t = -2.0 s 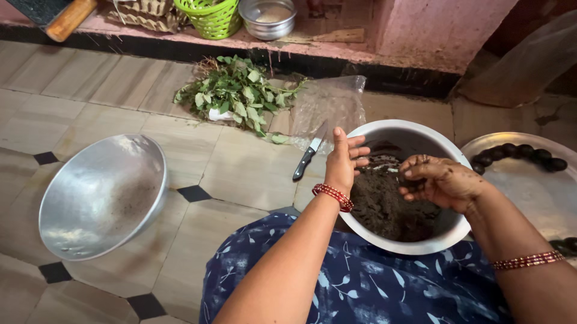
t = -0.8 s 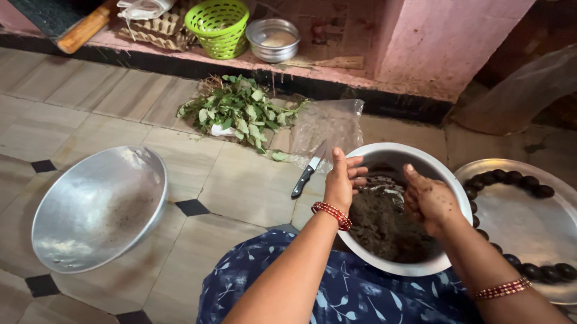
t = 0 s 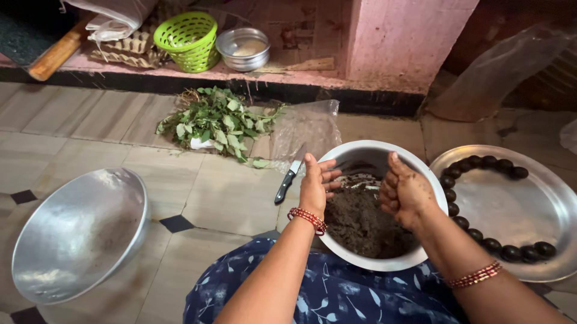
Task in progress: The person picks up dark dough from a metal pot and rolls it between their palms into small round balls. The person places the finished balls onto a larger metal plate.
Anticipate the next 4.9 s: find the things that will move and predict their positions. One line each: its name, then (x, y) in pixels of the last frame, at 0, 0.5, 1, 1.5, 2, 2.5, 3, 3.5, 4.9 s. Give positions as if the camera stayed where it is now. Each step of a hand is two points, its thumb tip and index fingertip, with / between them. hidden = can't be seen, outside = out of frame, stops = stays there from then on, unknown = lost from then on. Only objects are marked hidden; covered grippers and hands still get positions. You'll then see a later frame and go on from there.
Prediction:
dark dough ball: (387, 187) (410, 181) (400, 178) (374, 190) (385, 196) (399, 195) (389, 179) (381, 181) (413, 168)
right hand: (391, 157)/(390, 180) (409, 140)/(409, 174) (401, 149)/(387, 165) (389, 160)/(370, 179) (373, 174)/(367, 187) (382, 175)/(380, 179) (393, 157)/(378, 164) (397, 158)/(390, 174) (418, 138)/(396, 157)

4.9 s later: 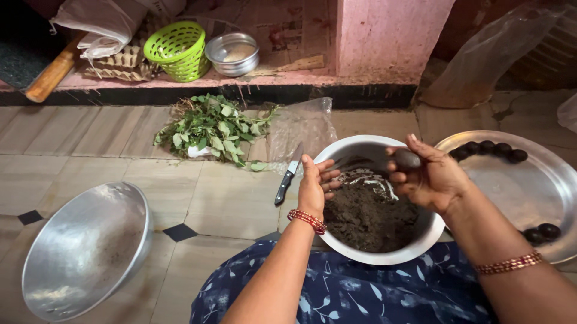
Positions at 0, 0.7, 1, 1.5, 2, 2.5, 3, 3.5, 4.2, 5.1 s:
dark dough ball: (407, 160) (405, 167) (401, 179) (410, 174) (420, 169) (414, 160) (387, 170) (383, 178) (387, 169) (384, 176)
right hand: (409, 130)/(389, 150) (407, 139)/(392, 153) (389, 136)/(394, 164) (410, 128)/(420, 164) (413, 129)/(419, 159) (421, 131)/(410, 151) (386, 147)/(374, 158) (388, 151)/(378, 171) (389, 142)/(373, 158) (387, 147)/(376, 166)

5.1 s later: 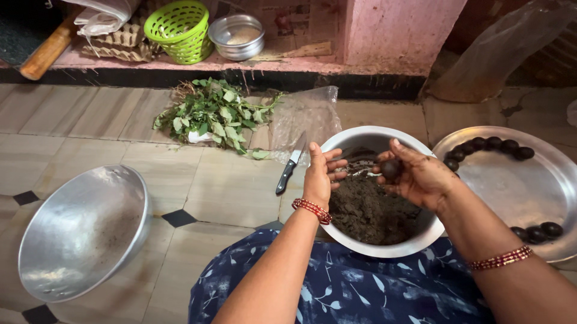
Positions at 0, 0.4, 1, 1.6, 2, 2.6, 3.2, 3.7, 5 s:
left hand: (312, 146)/(341, 152) (416, 212)/(412, 166) (384, 193)/(382, 185) (364, 199)/(380, 157) (362, 199)/(375, 162) (363, 203)/(380, 167) (373, 197)/(364, 172) (381, 174)/(359, 196) (394, 204)/(420, 187)
right hand: (395, 140)/(383, 159) (384, 157)/(391, 160) (395, 149)/(401, 152) (386, 178)/(402, 162) (382, 188)/(394, 173) (390, 194)/(395, 175) (388, 192)/(389, 147) (375, 189)/(365, 161) (396, 166)/(429, 131)

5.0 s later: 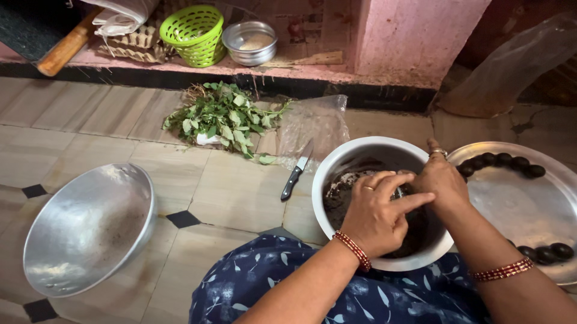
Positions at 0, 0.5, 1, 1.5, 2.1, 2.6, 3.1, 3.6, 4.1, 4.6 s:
dark dough ball: hidden hidden hidden hidden hidden (412, 171) (428, 163) (439, 176) (445, 184) (436, 193)
left hand: (399, 215)/(426, 199) (371, 200)/(383, 191) (366, 195)/(378, 166) (369, 197)/(374, 173) (371, 194)/(369, 173) (376, 206)/(361, 201) (360, 204)/(367, 185) (380, 202)/(374, 187) (380, 214)/(374, 209) (380, 211)/(378, 195)
right hand: (401, 176)/(435, 142) (395, 180)/(418, 143) (384, 203)/(381, 197) (383, 201)/(383, 193) (378, 202)/(376, 193) (420, 154)/(405, 155) (437, 137)/(418, 147) (452, 167)/(438, 167) (463, 166)/(432, 185) (438, 177)/(428, 185)

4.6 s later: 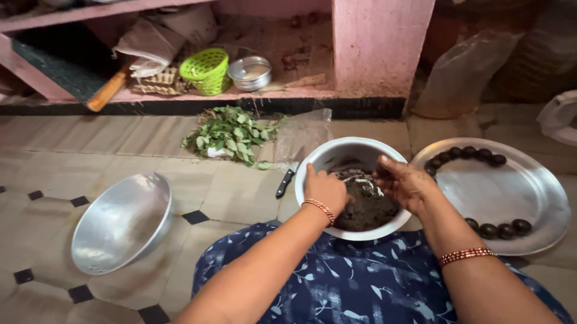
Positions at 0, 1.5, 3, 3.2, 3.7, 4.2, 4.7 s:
dark dough ball: (385, 173) (361, 162) (365, 172) (367, 177) (368, 167) (352, 173) (368, 175)
left hand: (342, 191)/(342, 179) (317, 164)/(300, 140) (340, 177)/(330, 175) (339, 180)/(326, 163) (334, 176)/(325, 159) (335, 178)/(327, 163) (334, 177)/(326, 164)
right hand: (383, 159)/(380, 168) (365, 146)/(355, 158) (373, 145)/(355, 167) (365, 148)/(362, 173) (377, 139)/(357, 164) (360, 159)/(350, 168) (365, 144)/(362, 171)

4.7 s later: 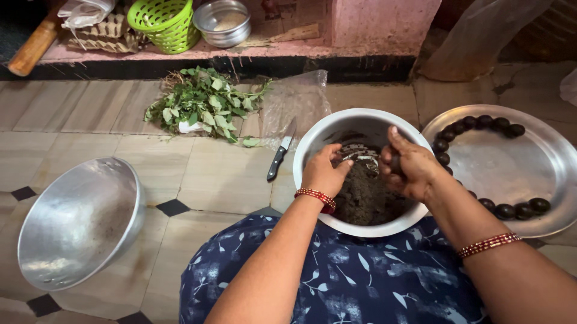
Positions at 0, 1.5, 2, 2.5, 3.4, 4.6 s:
dark dough ball: (396, 163) (372, 164) (388, 168) (393, 167) (388, 164) (395, 163)
right hand: (392, 123)/(388, 157) (381, 145)/(368, 159) (383, 130)/(380, 165) (386, 131)/(385, 162) (392, 129)/(384, 154) (394, 125)/(390, 161)

